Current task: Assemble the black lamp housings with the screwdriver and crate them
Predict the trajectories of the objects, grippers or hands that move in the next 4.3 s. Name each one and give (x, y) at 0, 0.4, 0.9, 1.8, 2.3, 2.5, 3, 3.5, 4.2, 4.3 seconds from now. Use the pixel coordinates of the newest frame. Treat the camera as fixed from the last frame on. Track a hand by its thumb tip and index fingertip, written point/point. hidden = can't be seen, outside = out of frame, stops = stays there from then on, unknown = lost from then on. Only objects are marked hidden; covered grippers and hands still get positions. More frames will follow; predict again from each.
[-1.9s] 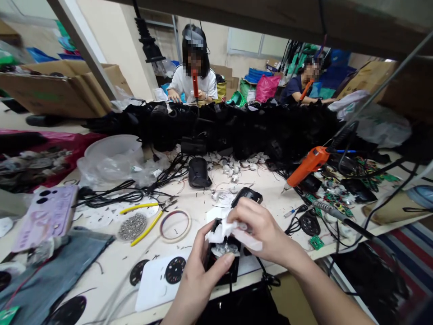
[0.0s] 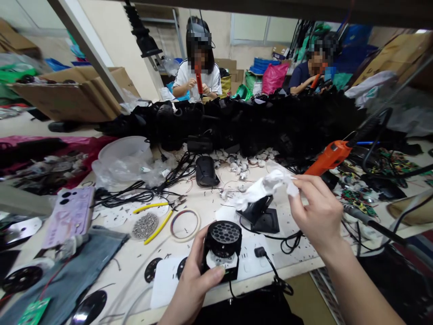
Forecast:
black lamp body with lens and cord: (223, 250) (221, 248) (217, 248) (216, 249) (220, 236) (220, 236) (223, 239) (223, 239) (226, 243) (226, 243)
curved black housing cover: (256, 207) (256, 207) (251, 204) (250, 206) (250, 206) (250, 206) (251, 206) (251, 199) (229, 228) (229, 228)
white wiping cloth: (262, 190) (287, 197) (269, 195) stops
left hand: (223, 260)/(213, 225) (220, 252)/(212, 223) (214, 256)/(209, 222) (196, 234)/(208, 221) (208, 225)/(221, 223) (210, 224)/(221, 224) (211, 223)/(224, 224) (210, 222)/(225, 223) (215, 221)/(234, 220) (215, 221)/(234, 220)
right hand: (296, 190)/(285, 185) (285, 196)/(283, 190) (250, 222)/(251, 202) (250, 220)/(253, 197) (252, 218)/(251, 198) (251, 221)/(251, 198) (253, 216)/(255, 192) (254, 211)/(258, 187) (248, 251)/(248, 206) (247, 251)/(248, 207)

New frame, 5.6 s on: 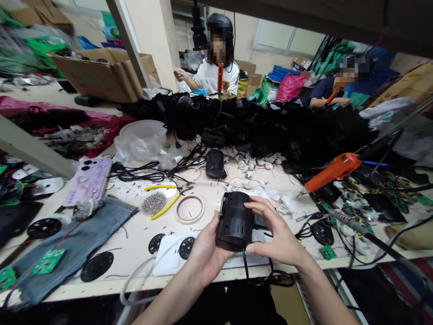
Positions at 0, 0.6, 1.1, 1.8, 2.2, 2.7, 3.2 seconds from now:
black lamp body with lens and cord: (229, 229) (232, 231) (231, 231) (231, 228) (231, 224) (241, 237) (237, 284)
curved black housing cover: (236, 218) (237, 220) (236, 222) (236, 220) (234, 218) (244, 232) (238, 279)
left hand: (220, 212)/(236, 213) (218, 208)/(237, 210) (235, 216)/(236, 214) (232, 217)/(235, 214) (228, 217)/(234, 213) (248, 238)/(240, 214) (248, 295)/(218, 234)
right hand: (245, 248)/(245, 207) (248, 251)/(246, 209) (245, 253)/(241, 211) (246, 230)/(243, 205) (258, 196)/(246, 196) (242, 218)/(252, 198) (256, 275)/(251, 253)

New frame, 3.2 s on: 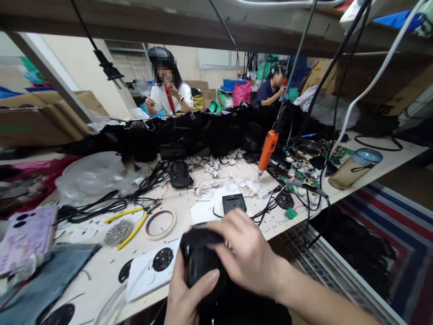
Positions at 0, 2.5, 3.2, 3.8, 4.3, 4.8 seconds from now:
black lamp body with lens and cord: (203, 264) hidden hidden (243, 292) (169, 303) (200, 212)
curved black housing cover: (203, 259) hidden hidden (241, 298) (165, 305) (197, 210)

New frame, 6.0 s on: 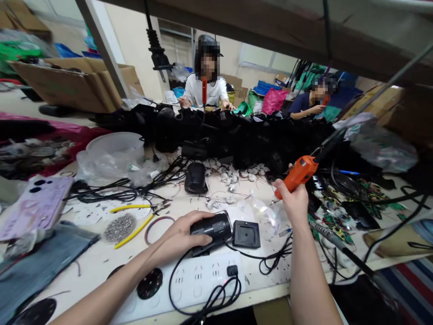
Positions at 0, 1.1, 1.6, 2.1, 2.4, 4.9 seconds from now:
orange electric screwdriver: (297, 175) (259, 223) (253, 235) (249, 214) (246, 202) (284, 195)
right hand: (277, 179)/(286, 175) (282, 236)/(237, 209) (250, 240)/(221, 222) unknown

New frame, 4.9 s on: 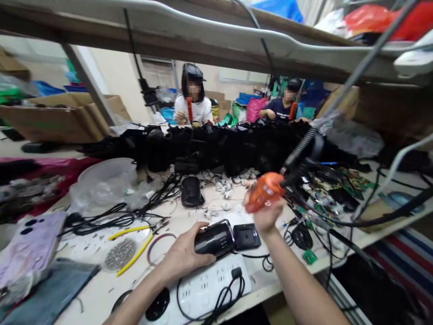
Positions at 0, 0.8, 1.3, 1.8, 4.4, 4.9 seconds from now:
black lamp body with lens and cord: (214, 241) (219, 263) (216, 267) (204, 266) (215, 242) (216, 241)
curved black housing cover: (214, 237) (205, 265) (200, 265) (208, 272) (215, 240) (216, 239)
orange electric screwdriver: (265, 192) (298, 180) (298, 180) (298, 180) hidden hidden
left hand: (211, 256)/(208, 226) (220, 279)/(203, 240) (222, 284)/(206, 237) (205, 300)/(217, 276) (220, 247)/(220, 230) (218, 250)/(221, 230)
right hand: (279, 205)/(243, 190) (238, 280)/(238, 269) (227, 284)/(233, 275) (193, 301)/(215, 239) unknown

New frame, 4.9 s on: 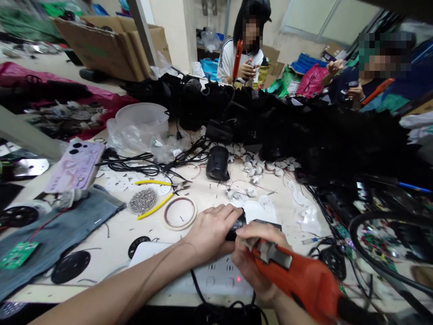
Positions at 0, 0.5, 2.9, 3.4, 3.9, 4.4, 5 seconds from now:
black lamp body with lens and cord: (234, 226) (226, 222) hidden hidden hidden hidden hidden
curved black housing cover: (235, 223) (226, 219) hidden hidden hidden hidden hidden
orange electric screwdriver: hidden (356, 213) (364, 200) stops
closed black lamp housing with cord: (218, 163) (218, 163) (218, 163) (218, 163) (215, 148) (237, 187) (242, 221)
left hand: (234, 235)/(242, 216) (222, 244)/(231, 199) (202, 152)/(199, 148) (225, 132)/(212, 121) (219, 145)/(205, 129) (192, 185)/(182, 142) (170, 216)/(177, 209)

